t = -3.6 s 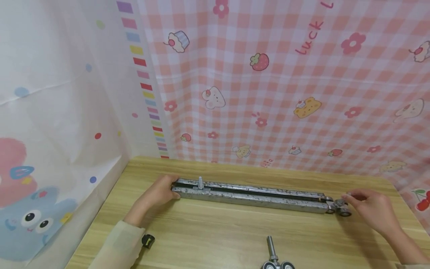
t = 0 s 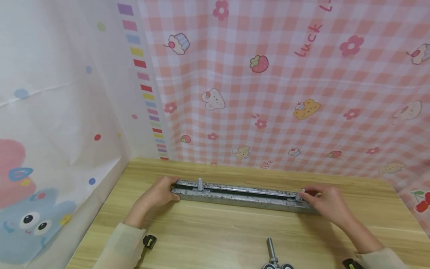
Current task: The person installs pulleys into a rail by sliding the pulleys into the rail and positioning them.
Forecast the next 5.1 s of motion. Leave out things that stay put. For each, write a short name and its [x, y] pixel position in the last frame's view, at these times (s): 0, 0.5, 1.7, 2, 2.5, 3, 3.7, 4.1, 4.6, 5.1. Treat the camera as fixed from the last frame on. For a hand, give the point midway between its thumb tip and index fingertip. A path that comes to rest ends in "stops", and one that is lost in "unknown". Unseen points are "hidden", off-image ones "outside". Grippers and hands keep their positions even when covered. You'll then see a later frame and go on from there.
metal four-wheel pulley with bolt: [298, 198] [293, 198] [277, 196] [273, 195] [267, 195] [261, 194] [253, 193] [248, 193] stops
right hand: [295, 190] [290, 189] [274, 188] [270, 187] [264, 187] [257, 187] [250, 188] [244, 187] [245, 183] [257, 188]

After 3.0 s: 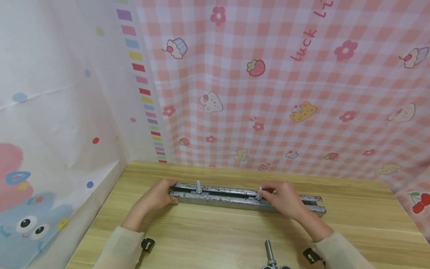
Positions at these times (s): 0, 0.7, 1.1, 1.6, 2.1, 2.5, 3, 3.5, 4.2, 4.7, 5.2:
metal four-wheel pulley with bolt: [259, 196] [251, 195] [246, 195] stops
metal four-wheel pulley with bolt: [271, 262] [271, 262] [271, 262] [271, 262] [271, 262] [271, 262] [271, 262] [272, 263] [275, 263] [280, 265] [273, 267]
right hand: [255, 189] [248, 190] [242, 189] [243, 185] [255, 190] [261, 209] [266, 241] [262, 248] [267, 250] [273, 262] outside

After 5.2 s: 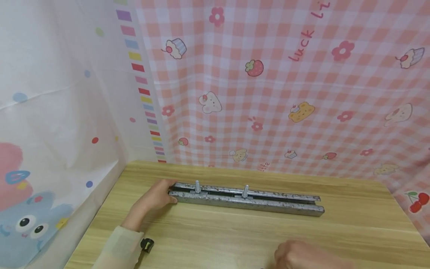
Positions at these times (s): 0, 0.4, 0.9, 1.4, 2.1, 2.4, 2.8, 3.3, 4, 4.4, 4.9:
metal four-wheel pulley with bolt: [271, 266] [266, 267] [266, 267] [269, 266] [292, 262] [298, 260] [304, 259] [312, 255] [323, 247] [327, 243] [333, 236]
right hand: outside outside outside outside [290, 265] [297, 261] [305, 255] [312, 249] [323, 237] [329, 231] [333, 221]

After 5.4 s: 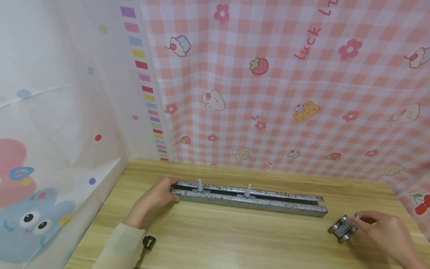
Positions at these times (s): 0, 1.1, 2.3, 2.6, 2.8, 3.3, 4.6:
metal four-wheel pulley with bolt: [343, 229] [354, 214] [339, 210] [337, 210] [336, 209] [335, 207] [328, 205]
right hand: [345, 213] [355, 201] [339, 198] [336, 197] [335, 197] [333, 194] [325, 195]

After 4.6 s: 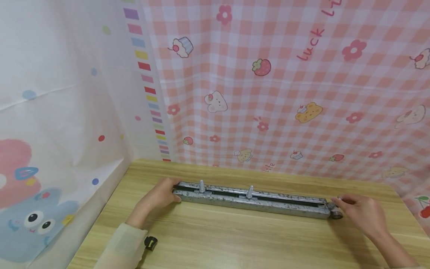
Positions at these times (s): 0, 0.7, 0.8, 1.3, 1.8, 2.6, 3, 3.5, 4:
metal four-wheel pulley with bolt: [331, 207] [325, 205] [323, 204] [318, 203] [311, 202] [306, 201] [304, 201] stops
right hand: [329, 197] [321, 195] [319, 195] [312, 194] [306, 194] [302, 194] [299, 194] stops

